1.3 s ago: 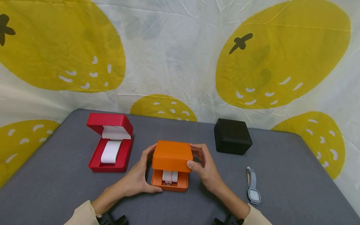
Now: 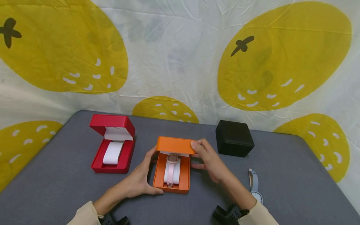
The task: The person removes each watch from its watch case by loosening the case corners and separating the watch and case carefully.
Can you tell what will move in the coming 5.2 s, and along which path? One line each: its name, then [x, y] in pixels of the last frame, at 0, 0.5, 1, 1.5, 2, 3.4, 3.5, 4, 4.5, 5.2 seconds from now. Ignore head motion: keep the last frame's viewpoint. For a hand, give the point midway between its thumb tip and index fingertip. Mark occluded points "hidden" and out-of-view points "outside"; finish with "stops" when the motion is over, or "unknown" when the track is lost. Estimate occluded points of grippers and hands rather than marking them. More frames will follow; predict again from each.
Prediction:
orange watch case: [173, 165] [174, 163] [174, 160] [174, 159] stops
right hand: [196, 147] [195, 144] [194, 137] [194, 136] [194, 135] [195, 164] [193, 169] [188, 179] stops

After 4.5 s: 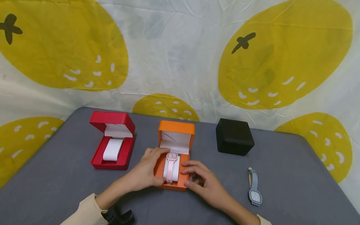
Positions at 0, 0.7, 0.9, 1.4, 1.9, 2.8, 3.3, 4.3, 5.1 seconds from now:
pink wristwatch: [171, 164] [173, 165] [173, 165] [173, 165] [173, 165] [173, 164] [174, 163] [175, 162] [175, 157]
white watch cushion: [172, 168] [172, 168] [172, 167] [172, 167] [172, 167] [172, 165] [173, 165] [173, 164] [173, 160]
left hand: [171, 166] [173, 165] [170, 166] [171, 167] [172, 166] [173, 166] [173, 165] [173, 164] [172, 158]

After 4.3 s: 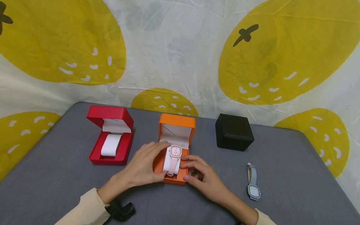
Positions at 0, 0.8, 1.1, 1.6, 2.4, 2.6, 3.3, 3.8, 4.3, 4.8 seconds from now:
pink wristwatch: [174, 158] [174, 153] [177, 156] [181, 164] [184, 170] [186, 170] [191, 172] [191, 173] [191, 173] [188, 176]
white watch cushion: [172, 160] [172, 156] [175, 159] [179, 167] [182, 173] [183, 173] [187, 175] [186, 176] [186, 176] [183, 178]
left hand: [172, 160] [172, 155] [174, 157] [179, 165] [182, 170] [183, 170] [187, 173] [186, 175] [185, 175] [183, 176]
right hand: [185, 173] [185, 174] [188, 171] [191, 166] [189, 171] [189, 172] [188, 174] [188, 176] stops

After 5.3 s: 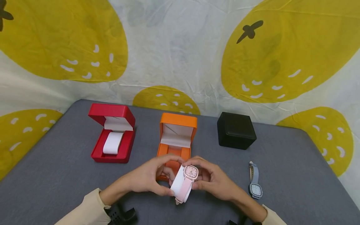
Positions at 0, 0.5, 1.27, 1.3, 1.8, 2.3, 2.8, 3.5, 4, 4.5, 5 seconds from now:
pink wristwatch: [188, 180] [190, 179] [189, 181] [190, 182] [189, 180] [188, 181] [187, 180] [192, 166] [195, 164] [215, 157] [251, 156]
white watch cushion: [182, 183] [182, 182] [180, 183] [180, 183] [180, 182] [177, 182] [176, 178] [173, 157] [172, 155] [172, 154] [174, 159]
left hand: [183, 178] [183, 177] [181, 178] [181, 179] [181, 177] [179, 177] [176, 174] [171, 156] [171, 154] [169, 153] [172, 157]
right hand: [191, 175] [192, 174] [196, 177] [196, 177] [196, 176] [196, 176] [196, 176] [203, 165] [208, 163] [227, 159] [264, 158]

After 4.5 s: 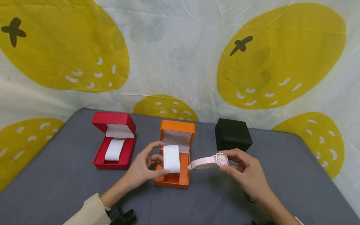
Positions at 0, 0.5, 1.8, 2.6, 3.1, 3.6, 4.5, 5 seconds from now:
pink wristwatch: [213, 161] [247, 160] [278, 176] [268, 185] [267, 186] [265, 181] stops
right hand: [225, 162] [259, 161] [288, 183] [277, 193] [278, 193] [237, 184] [191, 181] [190, 181]

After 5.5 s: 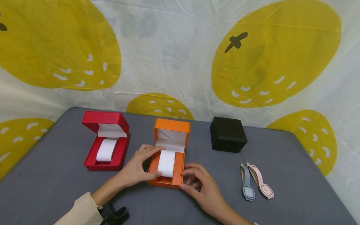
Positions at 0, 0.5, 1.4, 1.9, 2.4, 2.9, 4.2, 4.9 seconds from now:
left hand: [167, 162] [167, 162] [168, 163] [168, 163] [169, 164] [169, 164] [159, 170] [160, 167]

